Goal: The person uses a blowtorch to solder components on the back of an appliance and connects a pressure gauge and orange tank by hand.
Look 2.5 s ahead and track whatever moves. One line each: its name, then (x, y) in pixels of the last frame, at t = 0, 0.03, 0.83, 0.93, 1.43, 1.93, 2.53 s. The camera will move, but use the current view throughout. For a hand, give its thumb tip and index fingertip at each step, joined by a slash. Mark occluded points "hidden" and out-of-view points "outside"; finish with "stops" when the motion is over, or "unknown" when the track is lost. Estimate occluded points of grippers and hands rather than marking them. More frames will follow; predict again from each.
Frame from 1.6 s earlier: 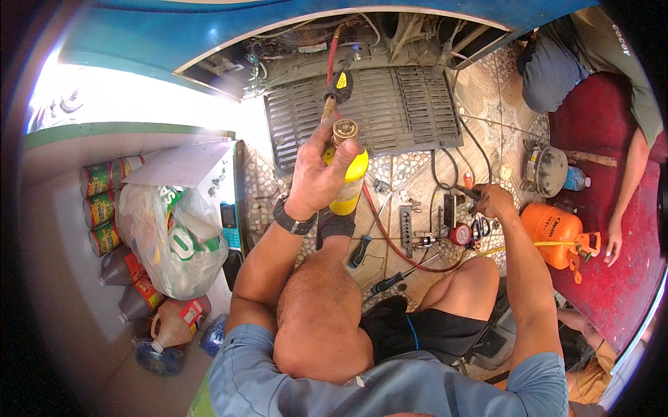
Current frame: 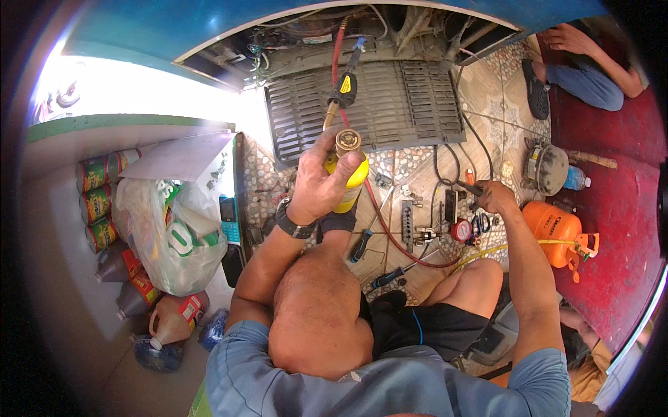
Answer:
blowtorch with yellow gas cylinder: (347, 162) (347, 162) (347, 151) (348, 149) (346, 143) stops
left hand: (359, 155)/(354, 140) (359, 156)/(354, 140) (356, 139)/(350, 126) (358, 136)/(350, 124) (351, 131)/(344, 118) (336, 128)/(339, 113) (338, 130)/(344, 112)

